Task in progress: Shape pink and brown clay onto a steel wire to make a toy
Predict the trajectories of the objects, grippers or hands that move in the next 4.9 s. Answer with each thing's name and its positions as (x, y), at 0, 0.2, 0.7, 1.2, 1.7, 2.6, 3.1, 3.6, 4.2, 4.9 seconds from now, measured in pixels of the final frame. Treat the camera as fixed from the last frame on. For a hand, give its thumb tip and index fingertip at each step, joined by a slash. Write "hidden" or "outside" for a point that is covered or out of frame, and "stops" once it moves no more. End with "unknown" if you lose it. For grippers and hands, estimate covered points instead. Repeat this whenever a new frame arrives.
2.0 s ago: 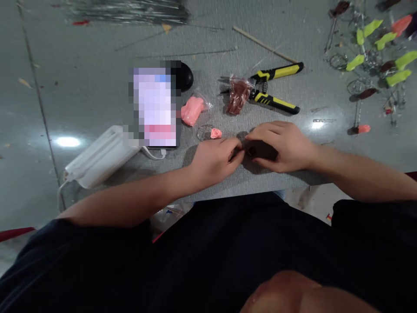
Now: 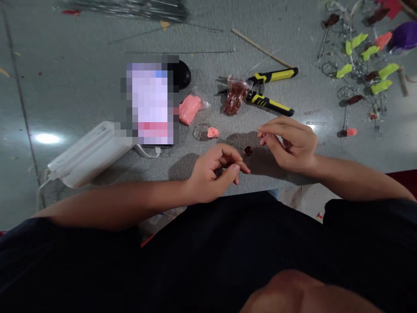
left hand: (240, 167)/(239, 165) (232, 164)/(235, 165) (230, 160)/(237, 164) (234, 160)/(244, 161) (234, 160)/(242, 161) (231, 160)/(243, 149) (245, 164)/(245, 164) (262, 187)/(261, 179) (255, 166)/(251, 169) (266, 171)/(264, 173)
right hand: (266, 136)/(253, 134) (265, 136)/(259, 140) (253, 160)/(261, 155) (255, 163)/(256, 158) (257, 152)/(253, 154) (260, 179)/(264, 163) (256, 183)/(238, 149) (266, 202)/(239, 144) (301, 142)/(241, 131) (276, 179)/(236, 149)

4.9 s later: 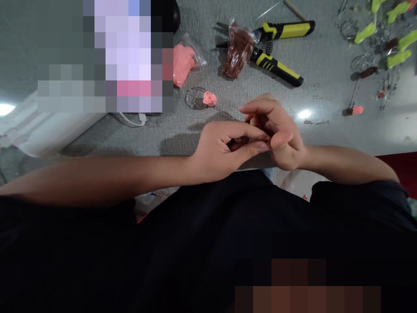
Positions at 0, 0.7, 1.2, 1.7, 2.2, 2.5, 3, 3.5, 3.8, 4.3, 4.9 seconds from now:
left hand: (270, 142)/(266, 146) (264, 147)/(248, 147) (255, 143)/(246, 147) (248, 144)/(257, 139) (249, 150)/(255, 150) (248, 157)/(258, 151) (253, 141)/(247, 144) (256, 145)/(243, 140) (249, 134)/(250, 131) (250, 132)/(248, 133) (237, 134)/(243, 119)
right hand: (287, 144)/(238, 112) (254, 141)/(241, 137) (256, 140)/(257, 141) (251, 146)/(255, 127) (250, 152)/(262, 146) (250, 154)/(264, 145) (251, 147)/(249, 137) (252, 139)/(251, 141) (252, 133)/(249, 135) (248, 138)/(248, 136) (252, 137)/(257, 136)

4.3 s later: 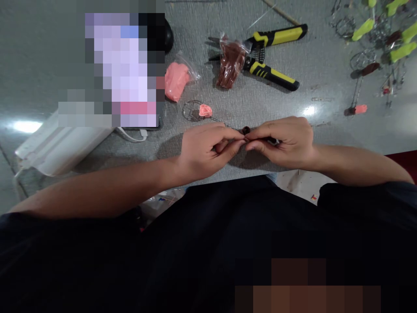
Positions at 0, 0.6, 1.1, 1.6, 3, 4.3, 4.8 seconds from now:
left hand: (246, 142)/(245, 143) (235, 142)/(240, 127) (235, 140)/(241, 123) (235, 140)/(242, 123) (234, 136)/(244, 129) (251, 157)/(240, 162) (236, 134)/(243, 130)
right hand: (244, 148)/(245, 145) (250, 145)/(255, 143) (248, 145)/(253, 142) (248, 143)/(253, 143) (250, 134)/(255, 133) (267, 142)/(262, 143) (259, 129)/(257, 120)

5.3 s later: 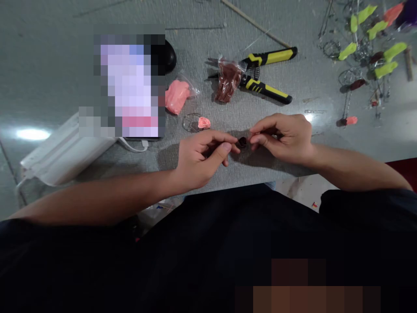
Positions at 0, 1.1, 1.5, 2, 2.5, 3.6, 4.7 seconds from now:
left hand: (232, 144)/(237, 144) (220, 164)/(221, 171) (238, 155)/(229, 144) (239, 144)/(233, 148) (243, 156)/(240, 158) (242, 150)/(242, 147) (241, 151)/(239, 133)
right hand: (248, 139)/(246, 137) (247, 162)/(242, 147) (245, 175)/(227, 148) (241, 156)/(223, 137) (244, 162)/(238, 154) (245, 153)/(243, 153) (247, 133)/(245, 137)

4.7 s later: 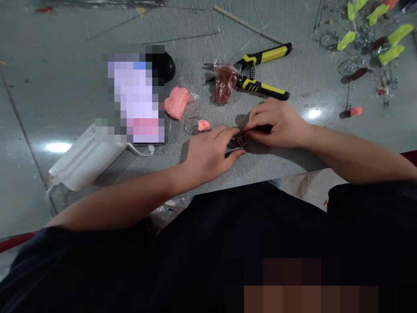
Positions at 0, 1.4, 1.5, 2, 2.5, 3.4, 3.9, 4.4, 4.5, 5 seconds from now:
left hand: (242, 150)/(239, 133) (231, 152)/(238, 142) (229, 154)/(239, 152) (253, 174)/(235, 170) (253, 181)/(242, 164) (167, 107)/(133, 69) (175, 117)/(129, 70) (149, 114)/(95, 67) (174, 134)/(148, 106) (249, 154)/(246, 148)
right hand: (246, 133)/(245, 136) (250, 137)/(254, 139) (250, 139)/(254, 141) (248, 169)/(236, 168) (247, 168)/(242, 165) (252, 128)/(257, 126) (251, 132)/(256, 131) (250, 137)/(255, 136) (250, 137)/(255, 136) (249, 148)/(255, 147)

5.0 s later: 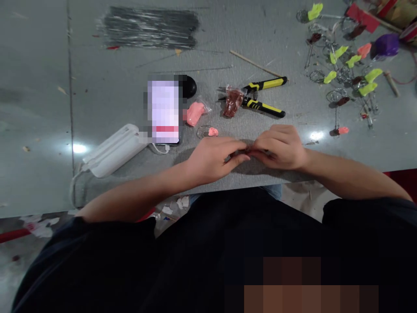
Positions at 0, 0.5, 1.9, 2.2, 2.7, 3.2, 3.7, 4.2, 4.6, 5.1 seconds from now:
left hand: (248, 156)/(246, 152) (242, 161)/(240, 160) (239, 159)/(248, 139) (239, 160)/(250, 140) (241, 159)/(248, 140) (240, 158)/(248, 140) (240, 157)/(248, 140) (240, 157)/(247, 140) (239, 154)/(248, 140) (238, 153)/(248, 140)
right hand: (249, 151)/(254, 151) (243, 161)/(242, 155) (256, 147)/(261, 151) (256, 149)/(259, 151) (255, 150)/(256, 150) (254, 149)/(255, 152) (254, 149)/(257, 151) (254, 148)/(255, 150) stops

